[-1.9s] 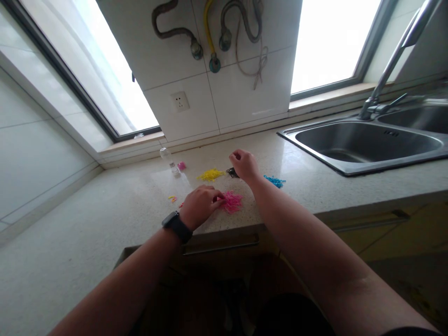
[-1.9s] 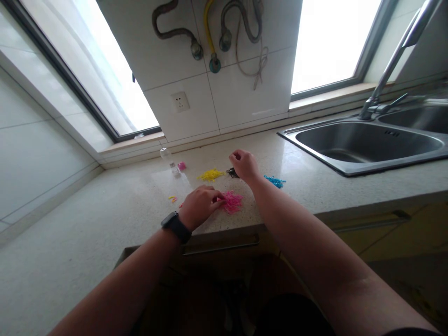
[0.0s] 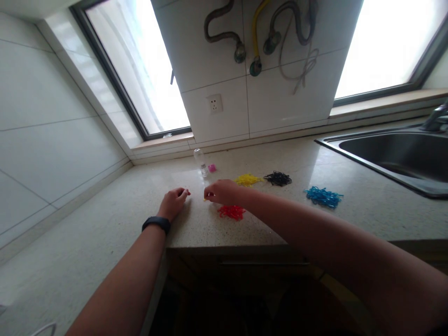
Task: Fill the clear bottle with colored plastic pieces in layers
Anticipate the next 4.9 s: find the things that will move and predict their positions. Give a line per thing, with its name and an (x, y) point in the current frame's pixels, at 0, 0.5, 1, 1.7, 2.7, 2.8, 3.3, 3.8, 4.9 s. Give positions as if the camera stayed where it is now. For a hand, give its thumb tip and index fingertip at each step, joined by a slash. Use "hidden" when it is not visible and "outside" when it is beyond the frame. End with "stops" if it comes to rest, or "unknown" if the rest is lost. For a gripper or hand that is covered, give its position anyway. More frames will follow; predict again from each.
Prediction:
small yellow plastic loop: (206, 198) (210, 195) (239, 175) (263, 164) (258, 172) (258, 172) (258, 173) hidden hidden
right hand: (209, 198)/(207, 198) (211, 194)/(210, 195) (240, 175)/(238, 179) (257, 164)/(256, 173) (254, 174)/(253, 175) (255, 175)/(252, 175) (255, 171)/(254, 174) (251, 172)/(250, 175) (255, 179)/(252, 178)

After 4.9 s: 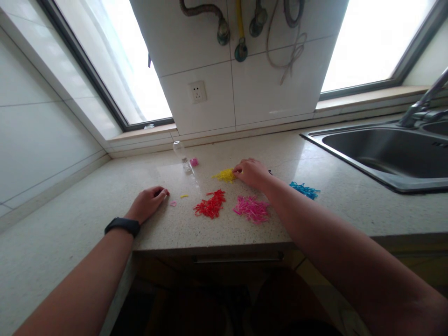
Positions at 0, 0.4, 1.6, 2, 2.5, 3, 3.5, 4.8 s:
small pink plastic loop: (173, 203) (173, 203) (213, 202) (226, 209) (221, 205) (212, 187) (213, 189) (220, 181)
left hand: (167, 192)/(168, 196) (169, 194)/(170, 194) (213, 204)/(218, 198) (227, 219)/(223, 214) (218, 206)/(215, 209) (210, 189)/(210, 194) (213, 191)/(212, 193) (227, 228)/(223, 229)
right hand: (235, 173)/(234, 173) (241, 166)/(236, 165) (241, 165)/(237, 167) (242, 166)/(237, 167) (238, 165)/(232, 166) (216, 189)/(212, 185) (216, 189)/(216, 188) (221, 179)/(223, 184)

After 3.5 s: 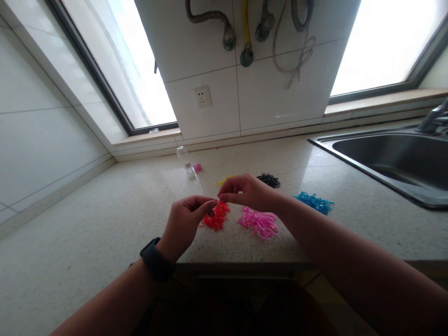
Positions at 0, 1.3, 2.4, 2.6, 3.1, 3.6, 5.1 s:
small pink plastic loop: (217, 200) (225, 192) (232, 200) (244, 213) hidden hidden hidden
small yellow plastic loop: (186, 206) (186, 206) (186, 206) (186, 206) (187, 205) (187, 204) (217, 203)
left hand: (216, 203)/(215, 204) (232, 244)/(227, 245) (231, 245)/(228, 246) (231, 245)/(229, 246) (214, 223)/(217, 222) (186, 205)/(187, 203) (218, 206)/(213, 202)
right hand: (220, 200)/(220, 199) (225, 190)/(228, 195) (235, 203)/(230, 200) (249, 215)/(245, 213) (250, 206)/(251, 205) (242, 193)/(244, 194) (221, 207)/(217, 202)

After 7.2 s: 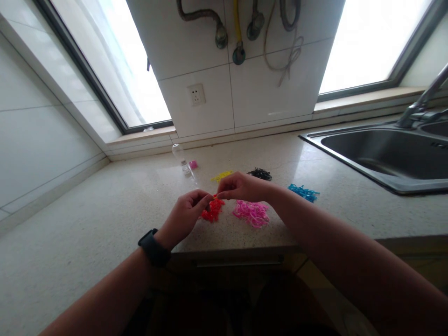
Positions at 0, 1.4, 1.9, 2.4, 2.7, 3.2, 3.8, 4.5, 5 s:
clear plastic bottle: (181, 160) (181, 160) (181, 160) (181, 160) (181, 160) (181, 160) (183, 158) (182, 160) (195, 165)
left hand: (213, 197)/(214, 202) (188, 198)/(191, 193) (188, 200)/(188, 190) (184, 200)/(186, 189) (184, 201)/(186, 190) (176, 188)/(183, 176) (185, 160)/(194, 161) (187, 162)/(183, 159) (201, 171)/(197, 166)
right hand: (219, 199)/(220, 199) (234, 180)/(245, 186) (329, 170)/(320, 169) (307, 179)/(300, 169) (304, 178)/(296, 168) (292, 167)/(284, 160) (286, 162)/(279, 156) (287, 161)/(281, 155) (291, 159)/(287, 156)

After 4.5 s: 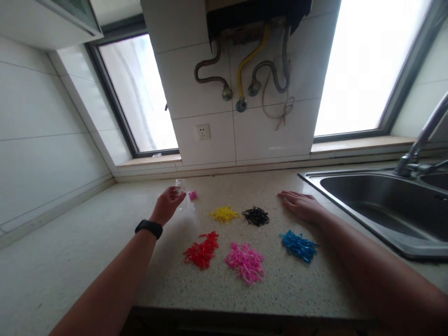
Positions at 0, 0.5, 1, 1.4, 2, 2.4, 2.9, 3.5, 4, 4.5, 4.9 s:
clear plastic bottle: (181, 192) (191, 199) (192, 202) (194, 205) (196, 203) stops
pinch of yellow plastic loops: hidden hidden hidden hidden (222, 213) (213, 197) (207, 195) hidden hidden hidden hidden
pinch of yellow plastic loops: hidden hidden hidden hidden hidden hidden hidden hidden hidden (228, 213) (219, 198)
left hand: (184, 195)/(181, 191) (196, 208)/(194, 200) (199, 211)/(196, 198) (201, 215)/(201, 201) (201, 215)/(201, 205) stops
right hand: (284, 202)/(278, 194) (287, 200)/(284, 196) (273, 178)/(272, 178) (218, 205)/(222, 203) (223, 214)/(224, 212) (214, 199)/(217, 198) (208, 198)/(209, 196) (207, 198)/(208, 195) (224, 210)/(225, 207) (230, 214)/(229, 213) (221, 201)/(222, 200)

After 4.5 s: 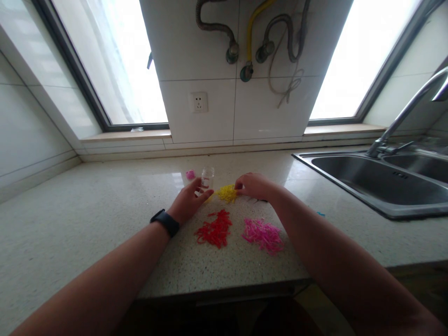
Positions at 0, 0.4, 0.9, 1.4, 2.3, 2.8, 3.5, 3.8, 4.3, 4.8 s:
pinch of yellow plastic loops: (235, 190) (229, 174) (219, 163) (216, 166) (212, 184) (210, 195) (210, 195) (210, 195) hidden hidden
pinch of yellow plastic loops: hidden hidden hidden hidden hidden hidden hidden (232, 191) (231, 190) (225, 163)
left hand: (212, 191)/(210, 184) (213, 192)/(210, 185) (215, 195)/(212, 185) (215, 195)/(211, 185) (215, 195)/(211, 185) (210, 188)/(207, 181) (206, 182)/(203, 177) (210, 188)/(206, 180) (213, 191)/(210, 183) (214, 192)/(212, 183)
right hand: (238, 192)/(236, 191) (231, 178)/(230, 177) (221, 165)/(220, 163) (218, 170)/(217, 168) (220, 169)/(220, 169) (230, 183)/(229, 181) (235, 191)/(234, 191) (235, 195)/(233, 193) (234, 190)/(233, 191) (225, 166)/(227, 168)

